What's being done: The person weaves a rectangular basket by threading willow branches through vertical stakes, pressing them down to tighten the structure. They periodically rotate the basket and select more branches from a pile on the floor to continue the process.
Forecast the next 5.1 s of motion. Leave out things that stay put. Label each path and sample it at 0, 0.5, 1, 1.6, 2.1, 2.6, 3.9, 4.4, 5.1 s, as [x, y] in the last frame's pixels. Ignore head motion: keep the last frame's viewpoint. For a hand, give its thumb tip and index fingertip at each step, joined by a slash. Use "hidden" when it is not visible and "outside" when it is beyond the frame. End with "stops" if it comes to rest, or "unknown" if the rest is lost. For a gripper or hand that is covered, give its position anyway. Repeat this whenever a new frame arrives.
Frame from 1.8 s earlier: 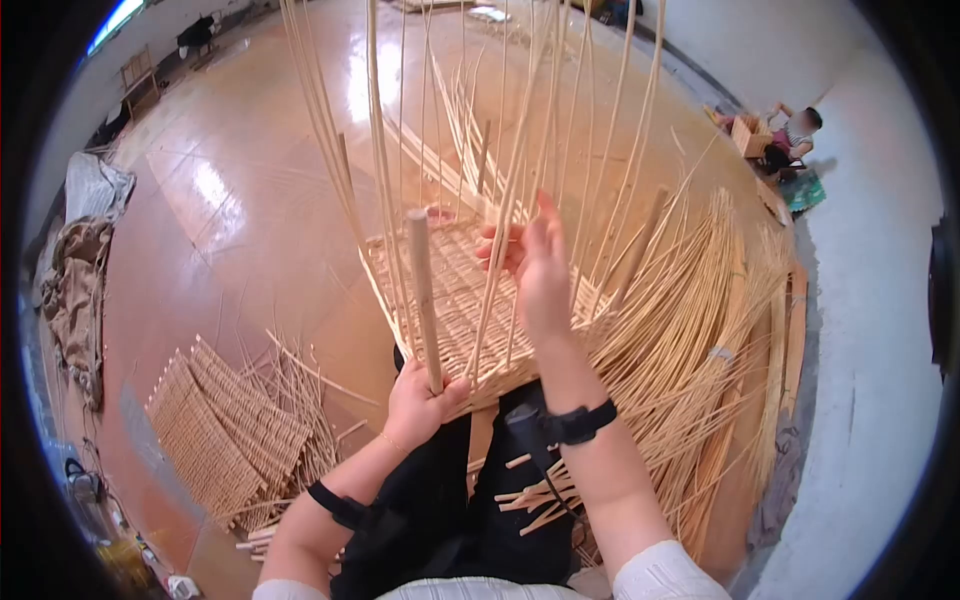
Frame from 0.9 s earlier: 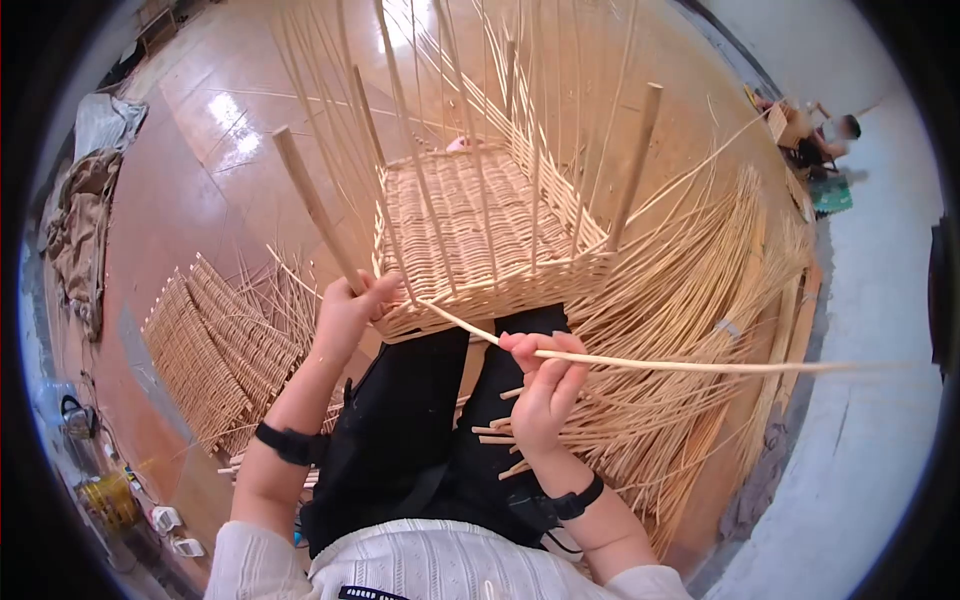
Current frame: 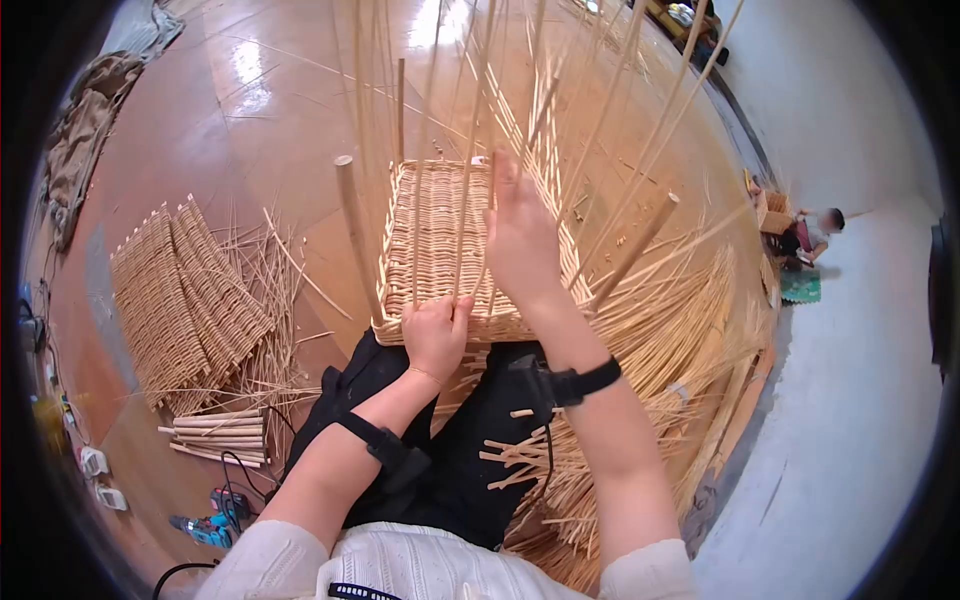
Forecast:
rectangular wicker basket with upright stakes: [462, 243] [465, 246] [454, 242] [457, 243] [459, 243] [469, 246] [514, 247] [496, 254] [529, 270]
long willow branch: [492, 202] [627, 331] [639, 352] [555, 176] [679, 344] [663, 328] hidden hidden hidden
left hand: [470, 301]/[457, 317] [471, 307]/[454, 315] [475, 310]/[466, 297] [514, 304]/[499, 308] [525, 301]/[506, 311] [389, 302]/[388, 303] [527, 361]/[523, 359] [536, 351]/[531, 355] [601, 363]/[586, 376]
right hand: [494, 211]/[503, 152] [618, 333]/[604, 333] [598, 346]/[581, 339] [565, 235]/[577, 177] [652, 336]/[644, 324] [670, 323]/[655, 317] [538, 312]/[560, 323] [672, 267]/[659, 281] [672, 373]/[681, 367]

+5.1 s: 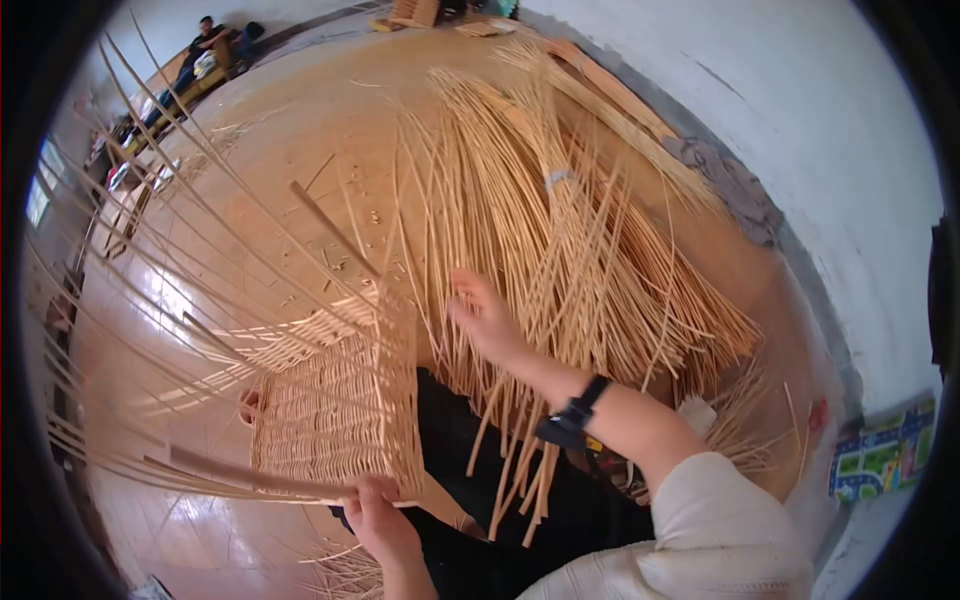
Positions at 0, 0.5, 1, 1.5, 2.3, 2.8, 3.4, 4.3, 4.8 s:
rectangular wicker basket with upright stakes: [333, 412] [339, 388] [347, 394] [347, 394] [347, 394] [337, 411] stops
long willow branch: hidden hidden hidden [542, 423] [481, 436] [402, 441] [419, 424] [413, 448] [438, 516]
small bunch of willow branches: [562, 330] [559, 349] [552, 369] [567, 364] [482, 403] stops
left hand: [363, 478]/[377, 493] [423, 356]/[441, 363] [446, 446]/[447, 434] [519, 446]/[531, 438] [339, 490]/[329, 487] [324, 493]/[303, 478] [356, 463]/[343, 465] [350, 462]/[346, 470] [337, 460]/[334, 474]
right hand: [451, 301]/[456, 271] [563, 317]/[563, 301] [539, 324]/[558, 288] [565, 290]/[563, 285] [473, 429]/[460, 437] [409, 424]/[402, 431] [415, 421]/[419, 405] [417, 450]/[391, 439] [415, 514]/[402, 502]

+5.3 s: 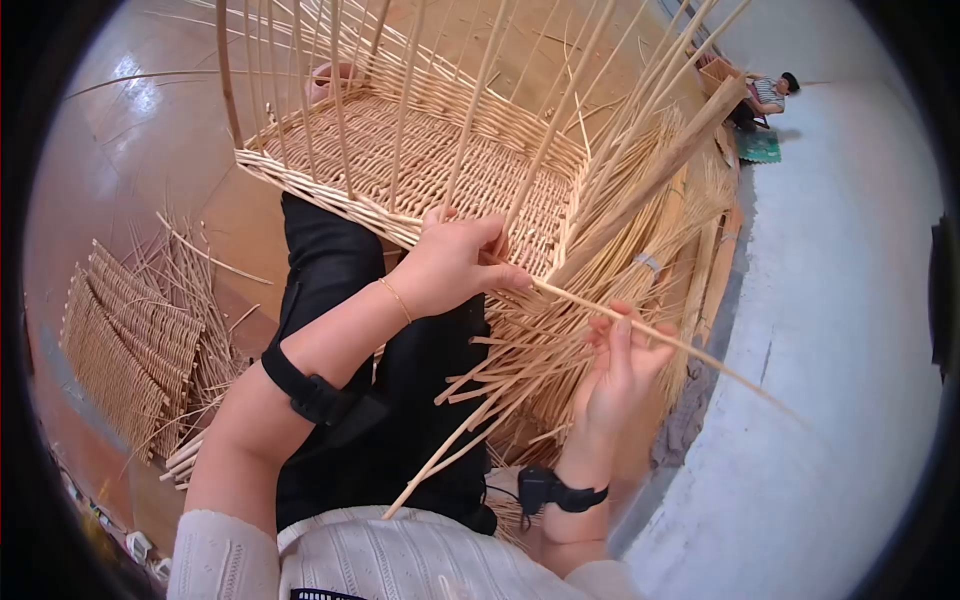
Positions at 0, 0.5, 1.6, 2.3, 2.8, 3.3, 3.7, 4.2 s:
rectangular wicker basket with upright stakes: [427, 162] [426, 165] [417, 165] [425, 167] [422, 161] [468, 153] [452, 161] [433, 162]
long willow branch: [645, 328] [610, 230] [521, 320] [337, 214] [380, 131] outside [683, 185] [602, 207]
left hand: [525, 285]/[493, 266] [485, 254]/[455, 262] [505, 297]/[507, 283] [433, 267]/[424, 232] [448, 228]/[439, 211] [567, 238]/[541, 205] [546, 249]/[545, 228] [434, 262]/[466, 219]
right hand: [631, 321]/[656, 318] [659, 225]/[673, 190] [507, 350]/[494, 371] [495, 276]/[525, 251] [468, 257]/[488, 254] [503, 256]/[522, 226] [662, 233]/[675, 194] [565, 212]/[549, 206]

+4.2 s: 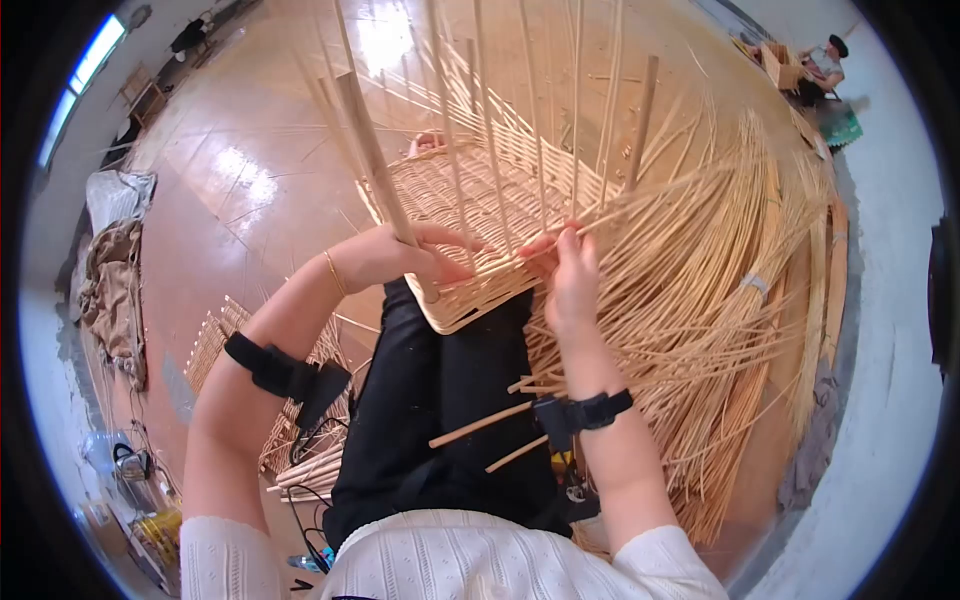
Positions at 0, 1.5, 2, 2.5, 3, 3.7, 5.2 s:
rectangular wicker basket with upright stakes: [483, 213] [453, 220] [432, 225] [429, 225] [424, 224] [425, 233] [449, 236]
long willow branch: hidden hidden [662, 202] [664, 204] [621, 207] [636, 212] hidden
long willow branch: [607, 214] [549, 241] [578, 219] [507, 191] [608, 221] [633, 228] hidden
left hand: [439, 273]/[473, 245] [407, 289]/[410, 296] [348, 292]/[351, 304] [427, 278]/[423, 287] [417, 270]/[415, 283] [473, 257]/[462, 256] [366, 329]/[364, 308]
right hand: [572, 227]/[561, 225] [518, 248]/[517, 234] [495, 261]/[487, 258] [467, 229]/[477, 207] [541, 236]/[550, 227] [544, 237]/[566, 234] [436, 487]/[428, 494]

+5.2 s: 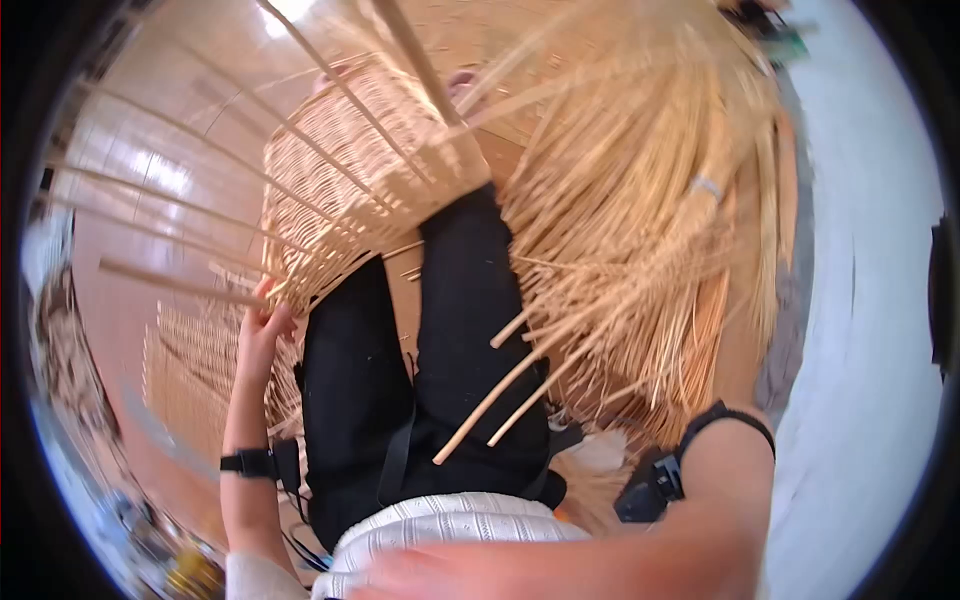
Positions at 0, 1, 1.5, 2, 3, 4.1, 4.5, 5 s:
rectangular wicker basket with upright stakes: [367, 172] [410, 147] [410, 147] [410, 147] [410, 147] [410, 147] [410, 147] [400, 158]
long willow branch: hidden hidden [641, 314] [625, 304] [791, 295] [733, 220] [713, 237] [515, 214]
small bunch of willow branches: [622, 285] [661, 301] [697, 333] [710, 329] [745, 302] stops
left hand: [287, 304]/[281, 279] [568, 320]/[560, 297] [565, 396]/[567, 372] [549, 386]/[554, 363] [399, 335]/[417, 315] [352, 233]/[345, 227] [374, 236]/[368, 235] [312, 195]/[297, 170]
right hand: [413, 589]/outside [600, 320]/[581, 315] [622, 340]/[612, 343] [633, 346]/[616, 338] [640, 330]/[600, 330] [581, 219]/[588, 220] [598, 230]/[606, 230] [604, 239]/[620, 231]

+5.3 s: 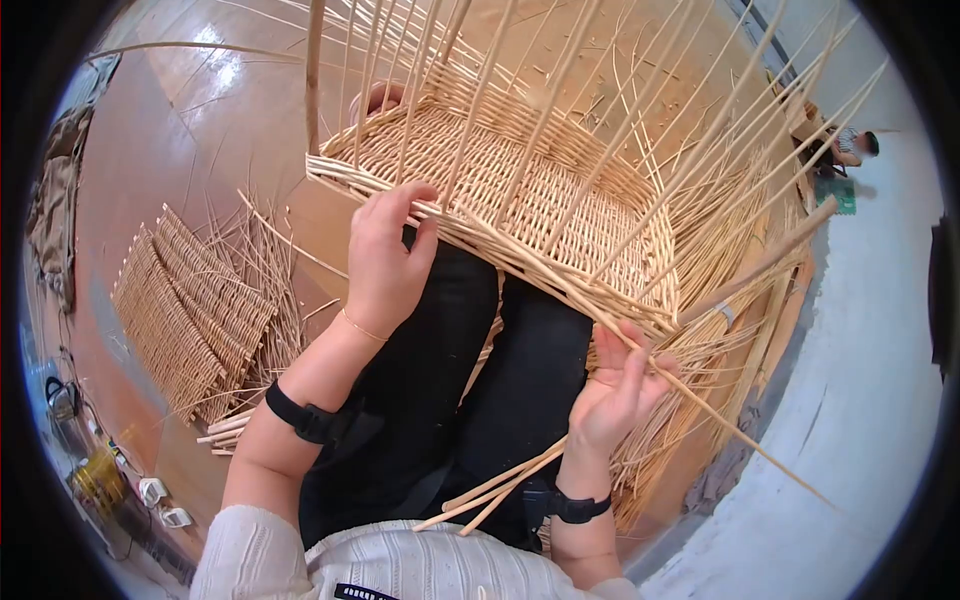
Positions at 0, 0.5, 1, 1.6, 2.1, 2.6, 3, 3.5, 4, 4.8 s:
long willow branch: [638, 348] [645, 337] [679, 289] [680, 179] [706, 362] [716, 369] [740, 316] [733, 379] [733, 411] [711, 404]
left hand: [432, 222]/[431, 191] [441, 216]/[450, 183] [523, 250]/[496, 242] [521, 225]/[490, 238] [549, 223]/[491, 218] [597, 287]/[580, 271] [607, 300]/[575, 280] [588, 267]/[559, 253] [588, 259]/[528, 240] [581, 271]/[561, 277]
right hand: [651, 356]/[664, 352] [636, 323]/[648, 321] [630, 281]/[662, 275] [719, 152]/[719, 125] [659, 352]/[636, 326] [670, 343]/[646, 327] [725, 318]/[739, 302] [732, 353]/[756, 344] [703, 381]/[664, 346] [674, 285]/[633, 285]

